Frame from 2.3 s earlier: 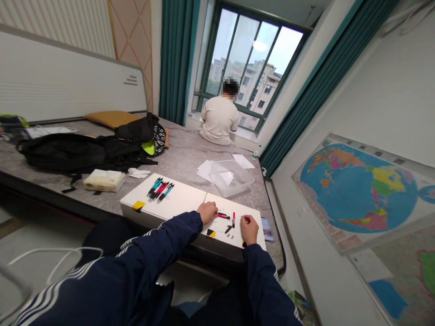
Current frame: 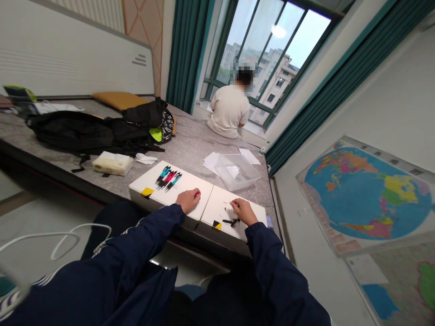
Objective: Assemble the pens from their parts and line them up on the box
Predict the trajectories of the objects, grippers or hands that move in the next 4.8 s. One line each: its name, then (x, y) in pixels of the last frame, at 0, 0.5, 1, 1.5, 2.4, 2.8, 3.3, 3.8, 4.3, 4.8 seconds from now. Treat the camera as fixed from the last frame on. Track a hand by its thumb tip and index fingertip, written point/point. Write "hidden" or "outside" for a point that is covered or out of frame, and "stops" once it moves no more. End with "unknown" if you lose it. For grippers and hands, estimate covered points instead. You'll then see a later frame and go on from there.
red pen barrel with black grip: (197, 194) (198, 196) (197, 195) (200, 198) (200, 197) (204, 203) (204, 204) (203, 203) (199, 198) (200, 198)
black pen barrel: (227, 222) (227, 221) (228, 219) (215, 206) (208, 208) (211, 206) (211, 205) (211, 204) (208, 197) (206, 196)
left hand: (199, 195)/(198, 195) (200, 196)/(199, 196) (200, 196)/(199, 196) (204, 197)/(205, 196) (203, 199)/(201, 198) (207, 206)/(210, 204) (206, 206)/(209, 204) (206, 205)/(208, 203) (202, 200)/(204, 198) (202, 199)/(200, 200)
right hand: (231, 205)/(229, 207) (227, 224)/(226, 221) (229, 221)/(228, 219) (213, 209)/(213, 205) (238, 208)/(237, 206) (232, 214)/(230, 213) (227, 211)/(225, 212) (225, 209)/(223, 209) (212, 206)/(209, 204) (201, 208)/(200, 207)

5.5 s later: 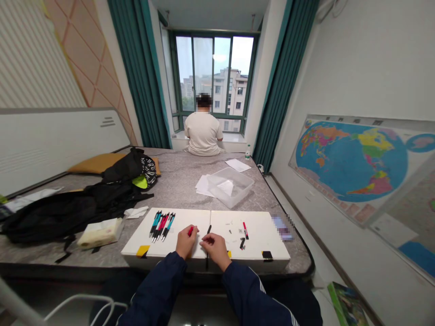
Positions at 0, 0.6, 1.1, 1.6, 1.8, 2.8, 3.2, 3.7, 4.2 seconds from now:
red pen barrel with black grip: (190, 232) (194, 233) (197, 232) (199, 232) (200, 233) (195, 235) stops
black pen barrel: (243, 243) (243, 243) (243, 243) (243, 243) (243, 243) (242, 238) (241, 236) (221, 249) (223, 254)
left hand: (196, 227)/(198, 234) (199, 231)/(199, 225) (196, 236)/(201, 227) (197, 236)/(202, 230) (203, 236)/(208, 229) (245, 245)/(246, 246) (241, 238)/(243, 238) (226, 252)/(226, 248) (225, 257)/(226, 254)
right hand: (201, 244)/(201, 242) (201, 243)/(202, 242) (203, 240)/(204, 240) (247, 231)/(244, 227) (245, 240)/(242, 236) (258, 229)/(258, 231) (258, 230)/(258, 232) (246, 236)/(245, 238) (230, 248)/(229, 251)

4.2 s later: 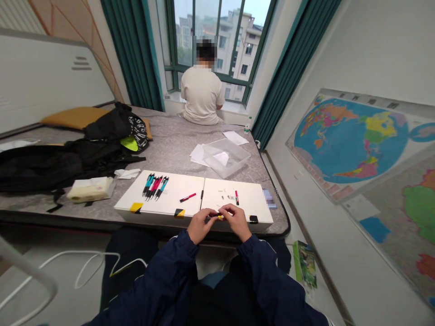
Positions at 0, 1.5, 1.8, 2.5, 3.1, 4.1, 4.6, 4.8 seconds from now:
black pen barrel: (215, 215) (192, 192) stops
thin white pen refill: hidden hidden hidden hidden (213, 193) (200, 192) stops
left hand: (216, 217)/(217, 215) (195, 193)/(195, 191) stops
right hand: (222, 210)/(221, 212) (233, 189)/(234, 185) (235, 191)/(236, 187) unknown

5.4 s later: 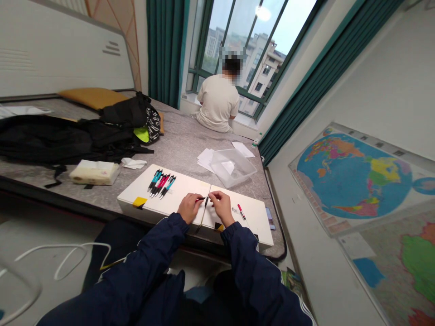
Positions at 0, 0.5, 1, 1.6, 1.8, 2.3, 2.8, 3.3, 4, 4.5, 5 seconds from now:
black pen barrel: (200, 199) (201, 198) (199, 198) (198, 195) (197, 194) (214, 191) (221, 197) (222, 201) (220, 206) (220, 212) (217, 212)
thin white pen refill: (207, 197) (206, 195) (208, 194) (205, 190) (199, 188) (208, 186) (215, 191) (215, 194) (213, 197) (213, 204) (209, 202)
left hand: (202, 200)/(203, 199) (202, 200)/(203, 198) (201, 199)/(202, 198) (200, 198)/(202, 192) (200, 194)/(199, 191) (215, 192)/(211, 191) (223, 198)/(218, 196) (223, 202)/(218, 198) (223, 208)/(219, 205) (222, 215)/(219, 210) (219, 214)/(216, 209)
right hand: (210, 194)/(209, 195) (210, 193)/(210, 191) (233, 199)/(232, 200) (234, 208)/(232, 209) (233, 206)/(231, 205) (221, 202)/(222, 201) (227, 204)/(229, 204) (228, 204)/(225, 204) (228, 211)/(221, 214) (227, 214)/(222, 224) (224, 217)/(217, 222)

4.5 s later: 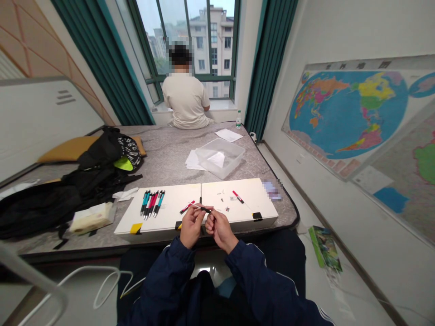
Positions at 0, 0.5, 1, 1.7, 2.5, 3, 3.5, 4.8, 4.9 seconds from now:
black pen barrel: (205, 209) (201, 211) (203, 212) (171, 196) (174, 203) (175, 201) (176, 203) (170, 200) (170, 200)
thin white pen refill: (194, 205) (189, 204) (192, 205) (168, 190) (178, 193) (176, 193) (179, 196) (168, 196) (167, 195)
left hand: (206, 211)/(204, 207) (201, 212)/(200, 207) (201, 212)/(200, 207) (174, 195)/(175, 193) (177, 200)/(180, 195) (177, 200)/(180, 198) (180, 201)/(181, 199) (173, 199)/(171, 195) (173, 199)/(170, 194)
right hand: (212, 208)/(212, 219) (209, 213)/(205, 220) (210, 212)/(207, 223) (240, 198)/(240, 202) (203, 194)/(197, 194) (233, 219)/(229, 223) (252, 225)/(248, 228) (236, 204)/(233, 205) (231, 203)/(228, 203)

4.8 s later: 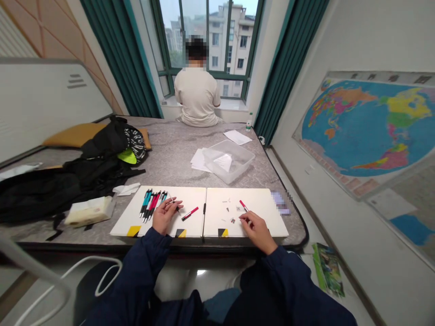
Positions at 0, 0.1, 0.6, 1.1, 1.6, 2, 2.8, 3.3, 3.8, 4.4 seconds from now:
thin white pen refill: (171, 200) (170, 199) (173, 199) (177, 199) (180, 196) (175, 197) hidden hidden hidden hidden
left hand: (176, 205)/(175, 199) (177, 205)/(174, 198) (178, 207)/(179, 205) (175, 209)/(183, 207) (187, 207)/(190, 201) (188, 206)/(187, 202) (189, 212)/(188, 212) (186, 212)/(186, 210) (190, 212)/(191, 210) (188, 211)/(191, 208)
right hand: (245, 220)/(242, 219) (240, 217)/(236, 217) (229, 220)/(226, 219) (223, 218)/(222, 220) (217, 216)/(214, 217) (205, 221)/(206, 222) (206, 212)/(207, 212) (194, 206)/(195, 205) (190, 206)/(189, 205) (235, 198)/(229, 198)

